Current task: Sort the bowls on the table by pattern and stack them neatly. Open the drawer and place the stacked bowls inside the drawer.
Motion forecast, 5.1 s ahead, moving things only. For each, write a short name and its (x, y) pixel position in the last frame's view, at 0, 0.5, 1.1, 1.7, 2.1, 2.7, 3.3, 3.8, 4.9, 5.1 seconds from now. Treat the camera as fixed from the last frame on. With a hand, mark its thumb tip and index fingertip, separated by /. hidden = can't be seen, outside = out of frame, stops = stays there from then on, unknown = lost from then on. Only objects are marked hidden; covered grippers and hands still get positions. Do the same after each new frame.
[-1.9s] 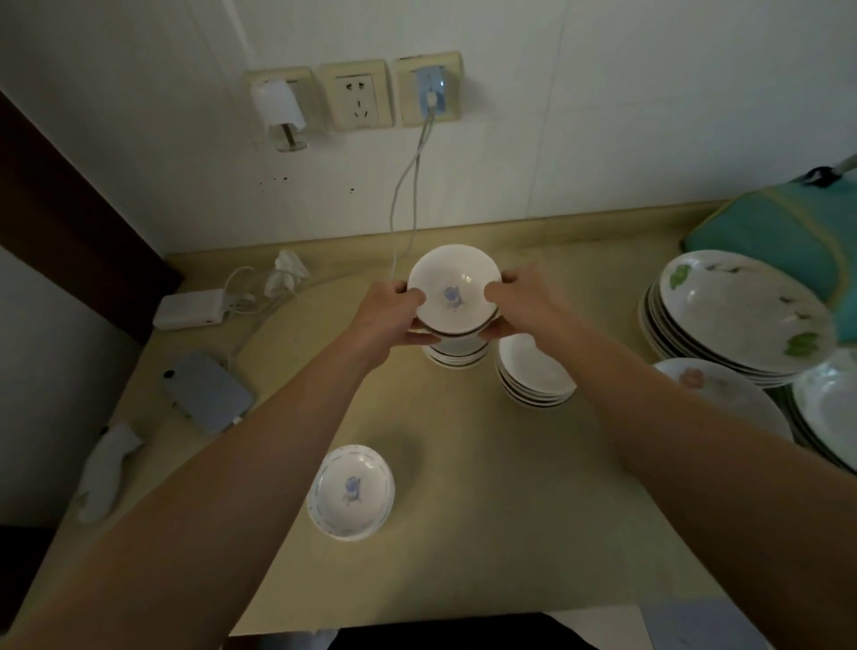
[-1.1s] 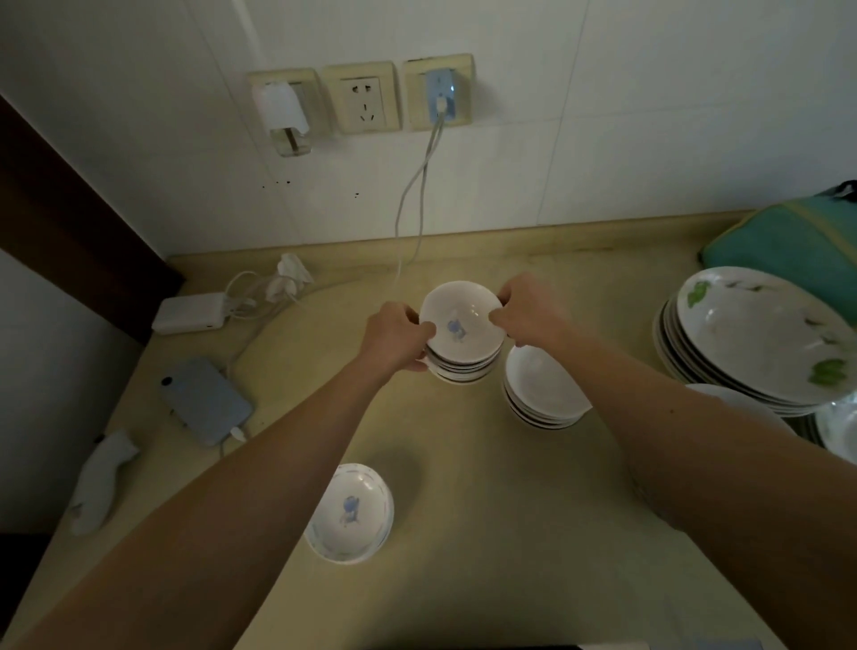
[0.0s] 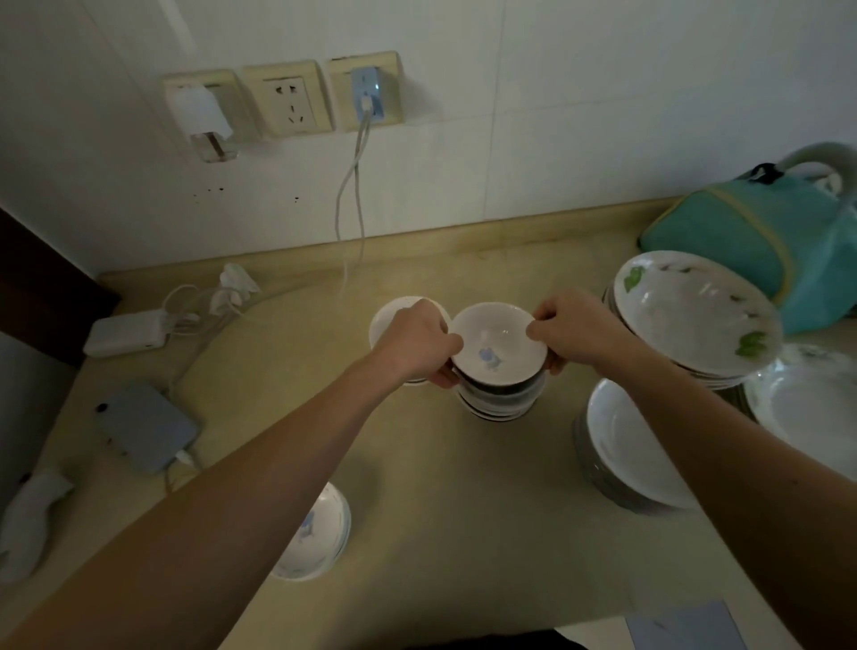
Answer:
stack of small blue-patterned saucers: (316, 533) (316, 533) (316, 533) (316, 533) (316, 533) (297, 533) (469, 496) (488, 498) (481, 493) (481, 493)
left hand: (444, 345)/(442, 361) (454, 357)/(453, 356) (453, 352)/(453, 384) (463, 358)/(473, 367) (462, 373)/(473, 375) (271, 529)/(276, 517) (434, 493)/(447, 473) (444, 496)/(420, 483) (619, 565)/(561, 505) (612, 562)/(559, 505)
right hand: (542, 333)/(536, 343) (538, 337)/(536, 332) (525, 320)/(529, 339) (505, 319)/(502, 336) (511, 310)/(513, 326) (338, 513)/(347, 487) (503, 490)/(494, 484) (528, 515)/(525, 518) (792, 590)/(757, 571) (819, 597)/(795, 581)

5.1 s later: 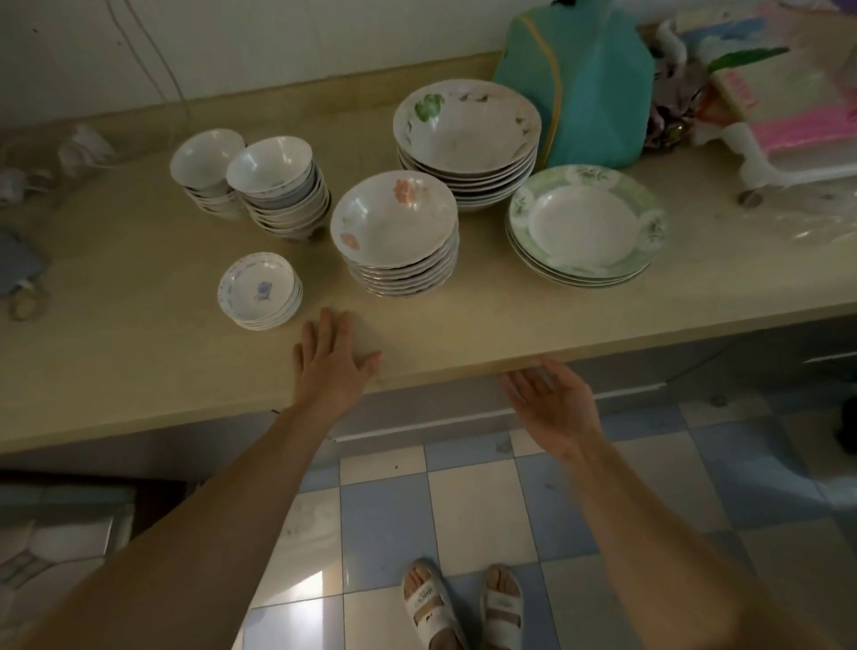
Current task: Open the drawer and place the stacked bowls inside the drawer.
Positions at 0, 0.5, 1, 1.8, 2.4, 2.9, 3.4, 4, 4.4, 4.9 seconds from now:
drawer with wire rack: (498, 413) (529, 380) (531, 413) (532, 456) (532, 479) stops
stack of green-rimmed plates: (585, 224) (585, 224) (585, 224) (585, 224) (585, 224) (585, 224) (585, 224) (574, 231) (579, 237) (643, 314)
left hand: (376, 349)/(342, 310) (375, 351)/(342, 311) (395, 412)/(378, 379) (438, 568)/(432, 547) (446, 623)/(441, 612) (461, 587)/(423, 629) (532, 299)/(535, 309) (535, 240)/(527, 239) (537, 248)/(532, 248) (572, 319)/(563, 310)
right hand: (530, 361)/(520, 354) (536, 371)/(527, 385) (565, 433)/(543, 449) (599, 528)/(569, 530) (616, 586)/(589, 588) (634, 601)/(619, 609) (700, 279)/(696, 282) (633, 180)/(618, 187) (629, 198)/(627, 212) (724, 278)/(713, 296)

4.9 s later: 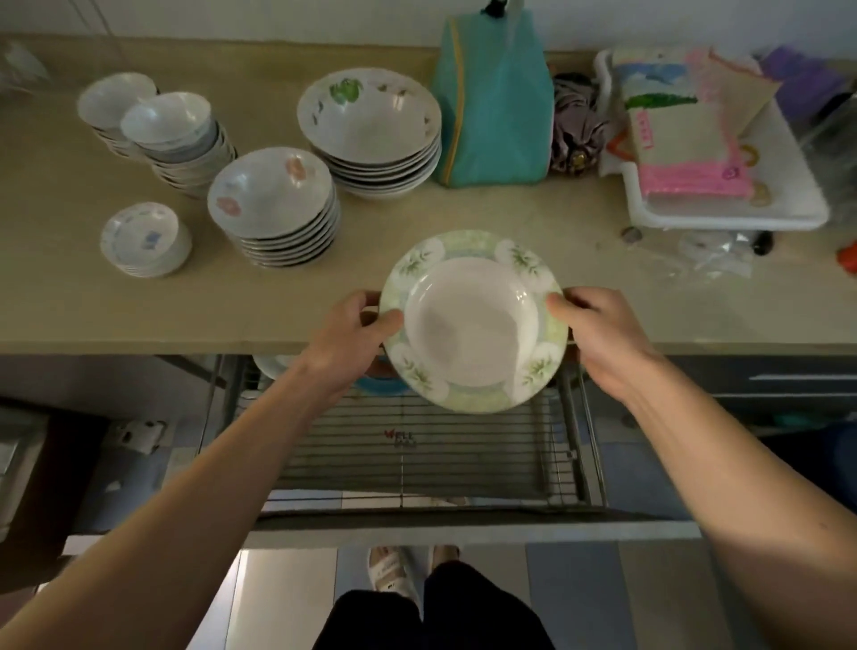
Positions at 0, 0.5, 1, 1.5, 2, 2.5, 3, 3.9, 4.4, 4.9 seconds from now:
stack of green-rimmed plates: (473, 320) (400, 459) (441, 438) (434, 443) (391, 444) (394, 449) (391, 446) (393, 440) stops
stack of orange-flowered bowls: (273, 204) (273, 204) (273, 204) (273, 204) (273, 204) (273, 204) (273, 204) (273, 204) (279, 209) (284, 229)
left hand: (399, 313)/(399, 304) (326, 456)/(336, 460) (395, 444)/(396, 439) (398, 439)/(394, 428) (351, 440)/(349, 428) (353, 440)/(355, 427) (347, 415)/(347, 415) (229, 190)/(194, 194) (239, 205)/(245, 218) (246, 232)/(260, 244)
right hand: (546, 300)/(533, 314) (460, 435)/(464, 442) (482, 423)/(481, 425) (473, 437)/(472, 435) (432, 440)/(433, 437) (436, 449)/(436, 446) (430, 445)/(433, 447) (385, 191)/(386, 203) (310, 177)/(334, 193) (324, 205)/(331, 229)

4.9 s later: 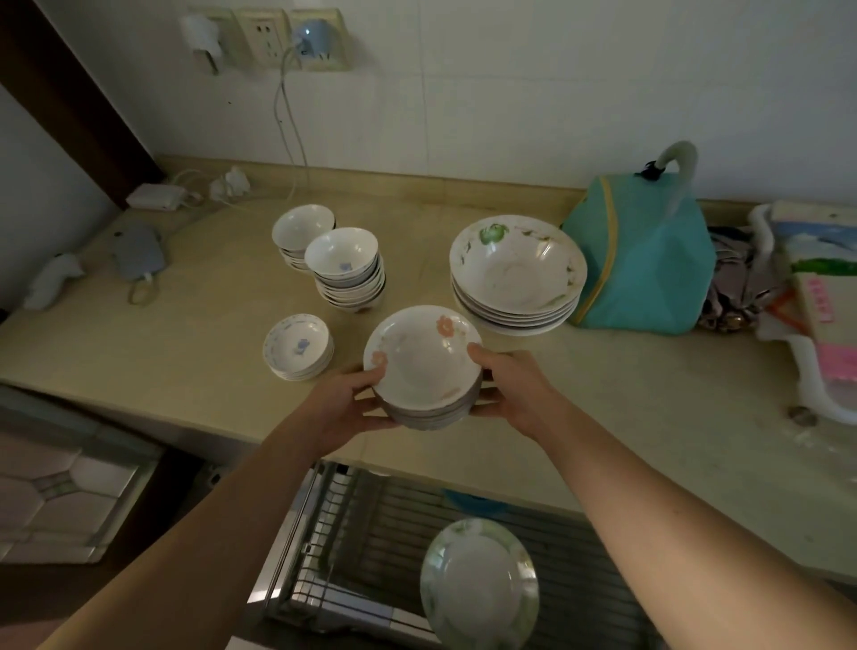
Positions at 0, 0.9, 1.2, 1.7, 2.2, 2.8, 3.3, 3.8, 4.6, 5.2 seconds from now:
stack of orange-flowered bowls: (423, 365) (438, 399) (431, 455) (515, 641) (634, 637) (609, 634) (604, 639) outside outside outside
left hand: (392, 368)/(396, 372) (398, 397)/(405, 404) (375, 448)/(388, 428) (467, 645)/(477, 584) (594, 625)/(589, 600) (585, 635)/(576, 610) (577, 641)/(562, 617) outside/(566, 645) (531, 616)/(525, 608) (289, 431)/(297, 436)
right hand: (466, 350)/(464, 367) (478, 372)/(465, 390) (493, 440)/(470, 453) (590, 633)/(551, 626) (710, 640)/(682, 625) (651, 613)/(644, 617) (644, 617)/(640, 626) (647, 648)/outside (636, 617)/(634, 630) (419, 482)/(409, 489)

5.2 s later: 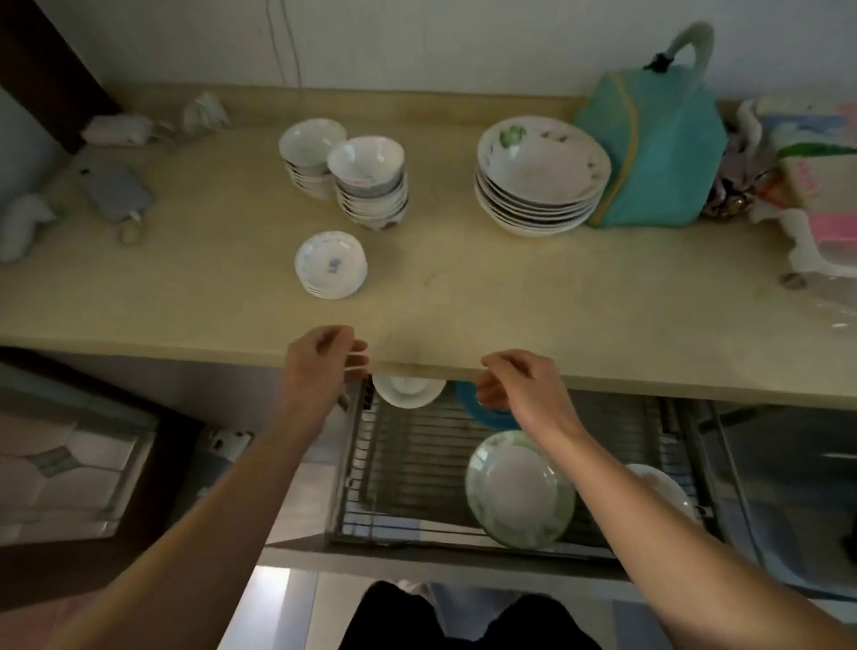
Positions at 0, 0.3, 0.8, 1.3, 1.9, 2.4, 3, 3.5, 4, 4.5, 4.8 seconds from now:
stack of small blue-patterned saucers: (331, 264) (331, 264) (333, 267) (385, 293) (410, 443) (397, 492) (396, 505) stops
left hand: (348, 334)/(356, 339) (315, 267)/(299, 278) (317, 290)/(321, 277) (354, 301)/(364, 282) (384, 441)/(394, 410) (378, 483)/(388, 461) (381, 491)/(390, 476) (410, 455)/(405, 434) (509, 266)/(512, 270) (516, 163)/(498, 186) (512, 161)/(515, 182)
right hand: (489, 360)/(479, 368) (464, 306)/(454, 313) (457, 286)/(449, 293) (400, 284)/(411, 277) (427, 454)/(433, 426) (413, 510)/(421, 489) (416, 514)/(423, 505) (443, 470)/(451, 471) (599, 296)/(589, 305) (605, 171)/(603, 190) (603, 163)/(608, 182)

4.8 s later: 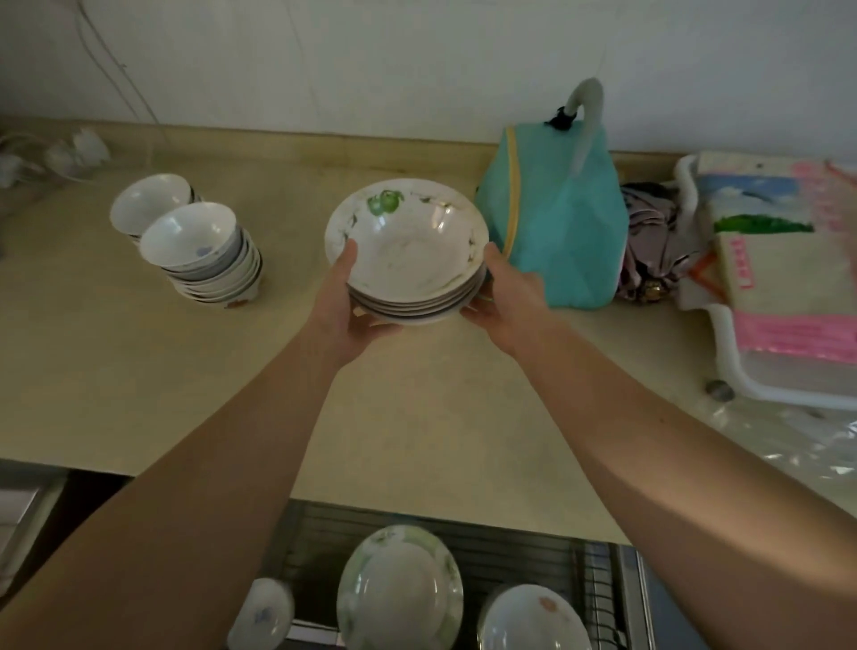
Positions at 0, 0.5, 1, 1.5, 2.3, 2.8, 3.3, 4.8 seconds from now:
stack of large bowls with green fruit pattern: (407, 249) (400, 276) (376, 356) (378, 365) (337, 491) outside outside (470, 525)
left hand: (363, 243)/(379, 262) (347, 266)/(370, 280) (284, 328)/(331, 345) (276, 360)/(316, 350) (210, 436)/(283, 426) (248, 606)/(301, 627) (341, 615)/(380, 643) (425, 486)/(443, 500)
right hand: (476, 247)/(485, 268) (477, 275)/(473, 303) (483, 383)/(464, 412) (465, 315)/(440, 336) (454, 463)/(407, 458) outside (528, 635)/(500, 645) (533, 502)/(518, 503)

